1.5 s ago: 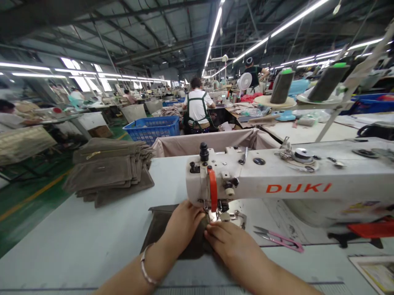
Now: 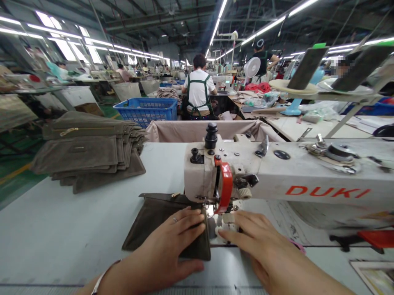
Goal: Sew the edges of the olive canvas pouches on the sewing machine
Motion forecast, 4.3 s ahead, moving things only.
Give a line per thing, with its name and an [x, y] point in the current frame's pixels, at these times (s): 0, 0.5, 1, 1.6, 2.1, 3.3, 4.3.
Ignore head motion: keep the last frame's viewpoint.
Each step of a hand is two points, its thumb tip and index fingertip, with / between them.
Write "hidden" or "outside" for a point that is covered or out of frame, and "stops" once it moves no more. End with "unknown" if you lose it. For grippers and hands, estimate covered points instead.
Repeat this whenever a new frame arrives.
olive canvas pouch: [167, 226] [167, 225] [168, 215] [172, 212] [173, 213] [171, 192] [171, 261]
left hand: [201, 260]/[207, 226] [193, 234]/[205, 226] [197, 238]/[211, 230] [198, 241]/[206, 239] [199, 234]/[204, 236] [200, 212]/[202, 214] [197, 222]/[204, 222]
right hand: [250, 248]/[219, 235] [218, 260]/[204, 255] [214, 257]/[198, 251] [221, 252]/[207, 248] [221, 250]/[208, 245] [217, 234]/[206, 216] [217, 236]/[204, 222]

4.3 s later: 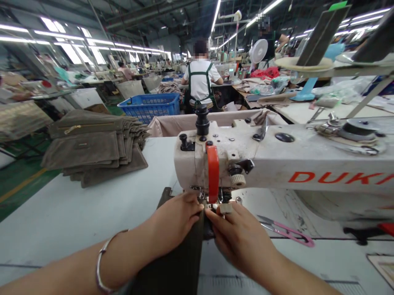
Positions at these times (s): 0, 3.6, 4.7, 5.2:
olive canvas pouch: [172, 250] [182, 216] [182, 178] [183, 178]
left hand: [198, 213]/[205, 214] [195, 260]/[207, 260] [198, 199]/[204, 203] [198, 198]/[205, 199]
right hand: [218, 227]/[205, 213] [216, 264]/[205, 257] [216, 223]/[206, 208] [216, 222]/[207, 209]

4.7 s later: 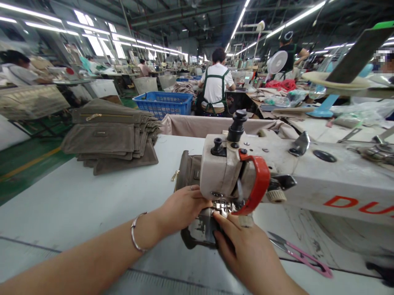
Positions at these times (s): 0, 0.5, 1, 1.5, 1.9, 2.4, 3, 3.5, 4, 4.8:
olive canvas pouch: [192, 180] [194, 180] [175, 205] [175, 233] [175, 236] [178, 221] [183, 198] [183, 201] [183, 195] [183, 191]
left hand: [207, 205]/[213, 209] [206, 203]/[214, 205] [203, 216]/[210, 215] [202, 269]/[214, 255] [211, 270]/[219, 258] [210, 254]/[223, 244] [208, 223]/[215, 218] [210, 226]/[217, 227] [212, 215]/[217, 220] [212, 208]/[215, 211]
right hand: [223, 232]/[214, 215] [223, 231]/[215, 216] [223, 231]/[214, 220] [229, 249]/[219, 249] [229, 248]/[214, 243] [229, 239]/[213, 228] [236, 226]/[227, 223] [227, 229]/[222, 231] [225, 225]/[217, 225] [226, 217]/[218, 216]

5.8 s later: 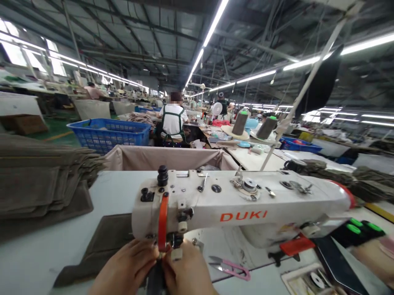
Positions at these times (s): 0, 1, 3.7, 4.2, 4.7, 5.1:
olive canvas pouch: [22, 182] [22, 182] outside outside [103, 275] [103, 290]

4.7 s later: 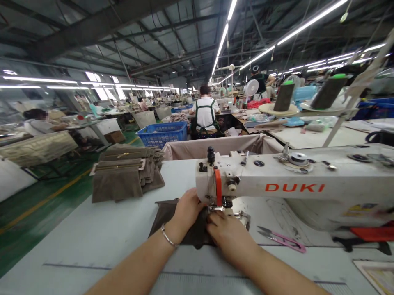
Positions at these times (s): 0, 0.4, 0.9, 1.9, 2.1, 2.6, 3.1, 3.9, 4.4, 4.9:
olive canvas pouch: [180, 223] [182, 231] [185, 230] [183, 227] [184, 227] [186, 225] [186, 225] [186, 214] [187, 214] [187, 210]
left hand: [206, 204]/[206, 202] [208, 228]/[216, 221] [208, 225]/[218, 221] [209, 225]/[217, 220] [210, 232]/[216, 221] [207, 243]/[219, 234] [207, 235]/[217, 229] [211, 235]/[219, 231] [211, 237]/[218, 238] [213, 230]/[217, 232]
right hand: [212, 234]/[212, 238] [218, 241]/[211, 237] [221, 239]/[211, 236] [221, 244]/[210, 239] [234, 248]/[214, 241] [250, 237]/[237, 232] [226, 247]/[217, 247] [224, 244]/[212, 240] [227, 246]/[216, 245] [229, 242]/[215, 234]

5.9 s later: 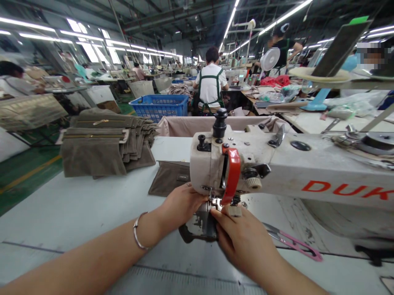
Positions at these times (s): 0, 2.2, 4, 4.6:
olive canvas pouch: [177, 182] [185, 252] [185, 244] [187, 239]
right hand: [221, 225]/[212, 212] outside [224, 273]/[210, 260] [209, 265]/[204, 244]

